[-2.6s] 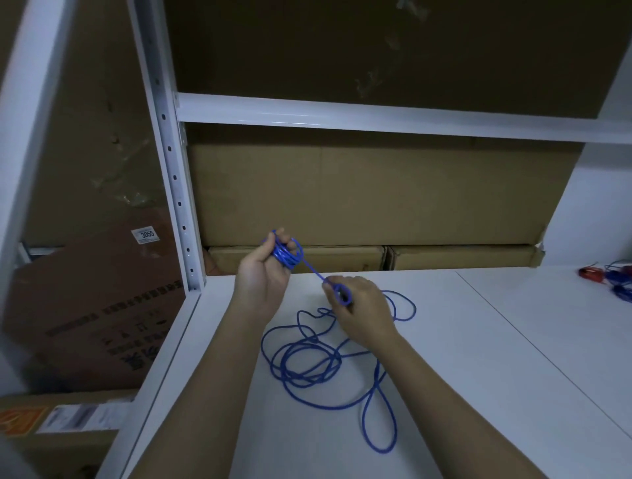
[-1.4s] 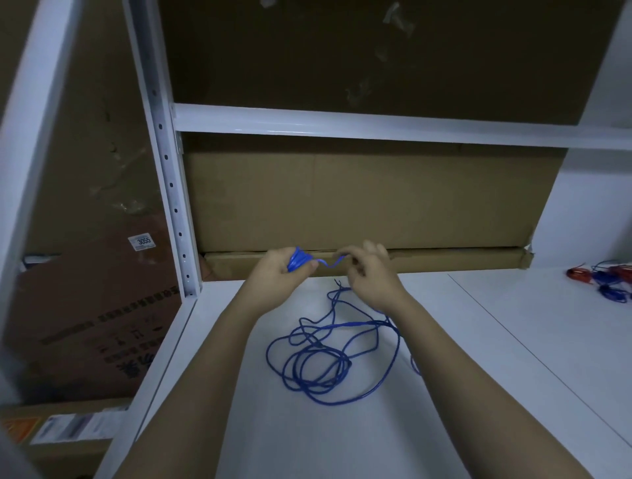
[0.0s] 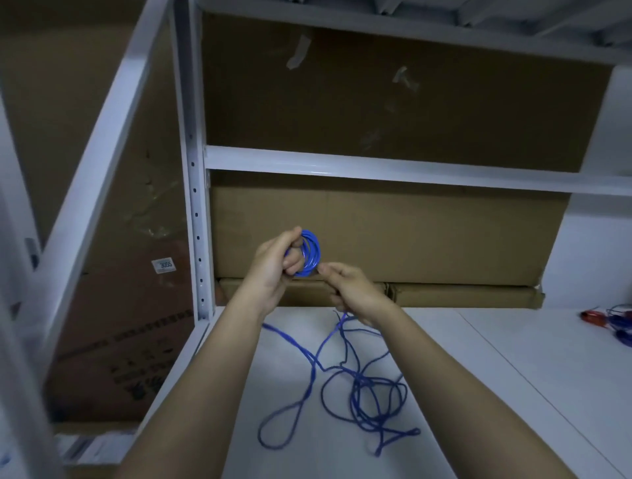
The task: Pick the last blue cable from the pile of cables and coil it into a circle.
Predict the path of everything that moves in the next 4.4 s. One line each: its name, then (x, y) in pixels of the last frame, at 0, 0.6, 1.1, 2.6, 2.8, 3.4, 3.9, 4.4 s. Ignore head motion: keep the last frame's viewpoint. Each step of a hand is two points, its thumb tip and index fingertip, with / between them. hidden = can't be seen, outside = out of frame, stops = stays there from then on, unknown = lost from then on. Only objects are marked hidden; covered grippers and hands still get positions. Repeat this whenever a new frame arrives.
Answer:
long blue cable: (309, 254) (287, 261) (305, 328) (282, 319) (276, 315) (231, 299) (306, 316) (301, 311)
left hand: (299, 230)/(297, 247) (302, 272)/(295, 277) (326, 333)/(300, 345) (294, 308)/(291, 335) (288, 302)/(286, 330) (240, 284)/(244, 310) (296, 286)/(299, 309) (315, 332)/(307, 333)
right hand: (321, 265)/(313, 273) (303, 327)/(297, 332) (329, 333)/(328, 342) (350, 339)/(345, 315) (346, 334)/(347, 336) (389, 326)/(389, 336) (322, 338)/(313, 340) (328, 362)/(321, 333)

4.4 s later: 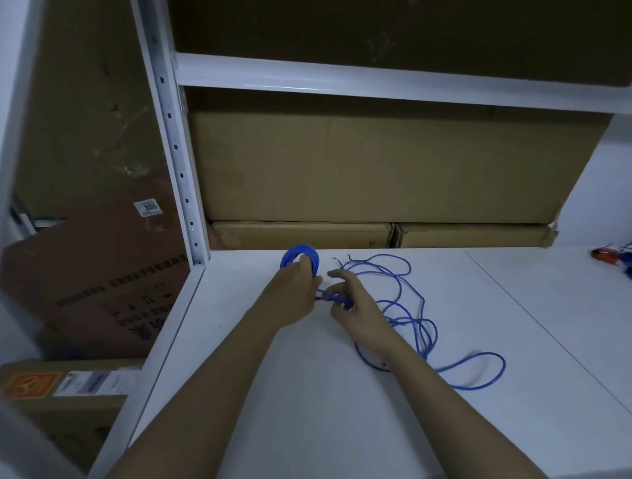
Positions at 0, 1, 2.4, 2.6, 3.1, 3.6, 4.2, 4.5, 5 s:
long blue cable: (302, 254) (284, 244) (237, 238) (245, 251) (250, 241) (312, 277) (264, 230) (268, 227) (295, 234)
left hand: (318, 276)/(310, 277) (297, 240)/(277, 259) (255, 229)/(237, 254) (263, 242)/(243, 267) (270, 233)/(249, 257) (306, 258)/(304, 290) (270, 224)/(283, 231) (265, 211)/(282, 213) (309, 248)/(298, 256)
right hand: (333, 306)/(325, 277) (370, 277)/(357, 259) (353, 273)/(348, 291) (356, 246)/(355, 252) (378, 253)/(368, 259) (379, 205)/(370, 200) (313, 278)/(313, 304) (328, 267)/(326, 272) (319, 288)/(314, 283)

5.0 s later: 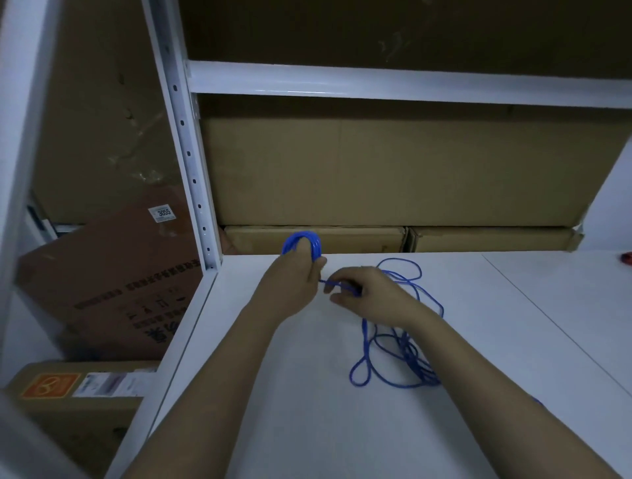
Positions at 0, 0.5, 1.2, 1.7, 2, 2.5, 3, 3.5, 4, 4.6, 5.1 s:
long blue cable: (306, 241) (308, 255) (288, 243) (285, 243) (284, 249) (316, 253) (282, 258) (304, 247) (320, 259) (291, 223) (295, 223)
left hand: (321, 256)/(310, 264) (322, 263)/(295, 273) (303, 241)/(281, 262) (304, 236)/(278, 263) (303, 242)/(278, 269) (292, 228)/(305, 245) (267, 232)/(280, 230) (317, 249)/(313, 254) (324, 274)/(321, 272) (311, 230)/(302, 226) (315, 232)/(303, 228)
right hand: (331, 297)/(326, 292) (373, 285)/(361, 290) (358, 273)/(355, 240) (352, 276)/(360, 266) (374, 266)/(365, 262) (363, 269)/(340, 269) (338, 312)/(333, 328) (347, 274)/(364, 298) (366, 259)/(390, 268) (347, 269)/(340, 276) (346, 255)/(346, 254)

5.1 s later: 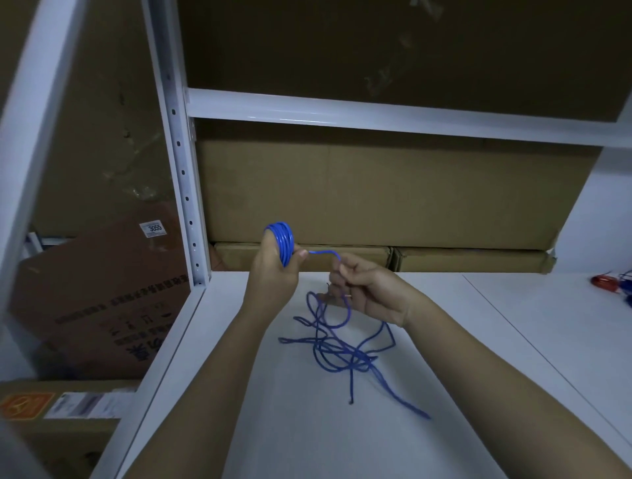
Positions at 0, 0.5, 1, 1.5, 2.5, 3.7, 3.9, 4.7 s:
long blue cable: (282, 241) (297, 222) (291, 187) (298, 206) (315, 277) (321, 275) (313, 272) (267, 241)
left hand: (301, 249)/(290, 246) (311, 236)/(294, 240) (310, 201)/(295, 195) (310, 220)/(296, 222) (332, 276)/(316, 292) (328, 297)/(315, 292) (322, 282)/(301, 285) (275, 237)/(264, 254)
right hand: (330, 272)/(330, 271) (344, 235)/(352, 235) (341, 238)/(347, 250) (355, 214)/(357, 223) (335, 234)/(364, 245) (353, 278)/(341, 282) (368, 272)/(365, 277) (379, 296)/(378, 314)

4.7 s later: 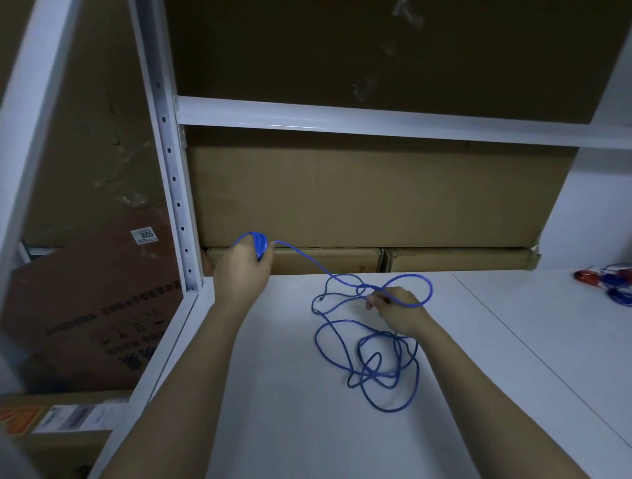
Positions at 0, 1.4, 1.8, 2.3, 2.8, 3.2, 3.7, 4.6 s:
long blue cable: (259, 244) (274, 246) (294, 266) (284, 282) (286, 295) (267, 258) (303, 284) (232, 279)
left hand: (266, 239)/(256, 257) (285, 240)/(293, 237) (306, 278)/(315, 282) (299, 260)/(295, 276) (282, 269)/(294, 289) (268, 241)/(274, 246) (310, 307)/(307, 302) (246, 269)/(236, 295)
right hand: (370, 295)/(370, 312) (292, 314)/(321, 326) (308, 308)/(326, 320) (312, 301)/(328, 320) (348, 247)/(339, 262) (291, 303)/(314, 319) (315, 312)/(315, 326) (399, 246)/(398, 248)

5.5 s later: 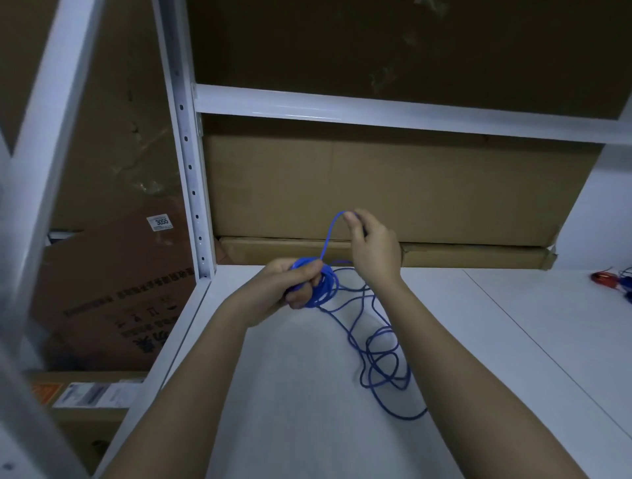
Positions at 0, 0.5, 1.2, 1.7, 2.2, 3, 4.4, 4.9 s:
long blue cable: (317, 281) (284, 247) (278, 258) (236, 233) (275, 224) (299, 213) (298, 233) (334, 304)
left hand: (326, 261)/(311, 281) (297, 258)/(290, 264) (294, 251)/(286, 274) (254, 216)/(247, 242) (291, 211)/(281, 240) (287, 185)/(306, 198) (315, 245)/(308, 250) (353, 321)/(320, 314)
right hand: (350, 211)/(344, 220) (305, 306)/(302, 315) (351, 268)/(346, 246) (390, 254)/(381, 250) (351, 246)/(368, 212) (318, 244)/(334, 279) (330, 311)/(327, 320) (355, 299)/(357, 311)

